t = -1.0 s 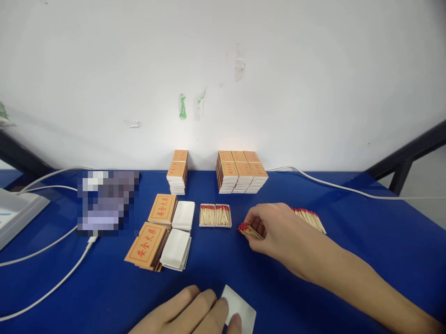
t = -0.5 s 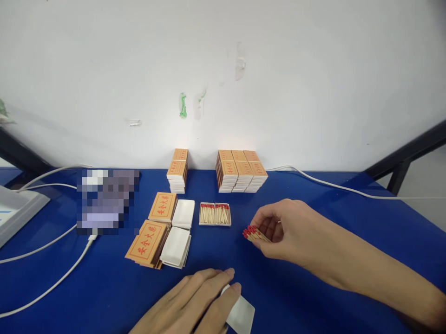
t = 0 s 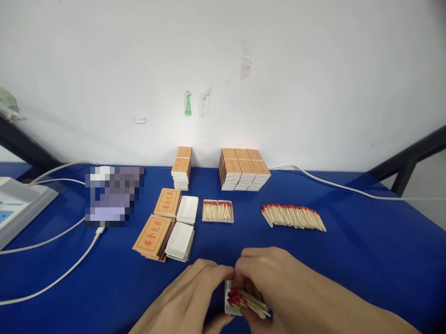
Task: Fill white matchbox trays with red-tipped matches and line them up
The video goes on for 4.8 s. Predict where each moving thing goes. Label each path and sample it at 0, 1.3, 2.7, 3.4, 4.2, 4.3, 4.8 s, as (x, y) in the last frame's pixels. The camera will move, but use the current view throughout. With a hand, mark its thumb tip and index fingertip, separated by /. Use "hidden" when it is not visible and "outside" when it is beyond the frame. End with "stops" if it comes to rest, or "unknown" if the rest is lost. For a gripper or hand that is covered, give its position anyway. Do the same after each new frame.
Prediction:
bunch of red-tipped matches: (247, 301) (240, 295) (238, 287) (237, 291) stops
right hand: (256, 303)/(248, 308) (246, 296)/(245, 293) (242, 296)/(253, 305) (241, 294)/(247, 303) (272, 215)/(269, 219) (272, 214)/(270, 219) (273, 216)/(273, 223)

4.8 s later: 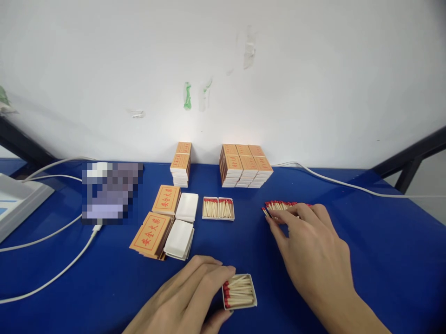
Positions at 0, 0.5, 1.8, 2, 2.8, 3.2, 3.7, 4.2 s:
white matchbox tray: (240, 292) (240, 292) (238, 290) (238, 289) (237, 289) (245, 289) (243, 280) (251, 223)
bunch of red-tipped matches: (239, 291) (239, 292) (237, 289) (237, 288) (237, 288) (245, 288) (243, 280) (251, 223)
single red-tipped match: hidden hidden (261, 235) (247, 272) hidden hidden hidden hidden
left hand: (213, 292)/(234, 272) (215, 292)/(235, 273) (213, 296)/(231, 264) (219, 291)/(230, 264) (219, 293)/(229, 263) (211, 293)/(231, 259) (211, 295)/(229, 258) (209, 293)/(227, 259)
right hand: (275, 214)/(273, 221) (275, 214)/(272, 217) (271, 235)/(270, 246) (262, 265)/(262, 282) (243, 289)/(237, 272) (243, 289)/(246, 262) (246, 302)/(234, 260) (251, 233)/(245, 210)

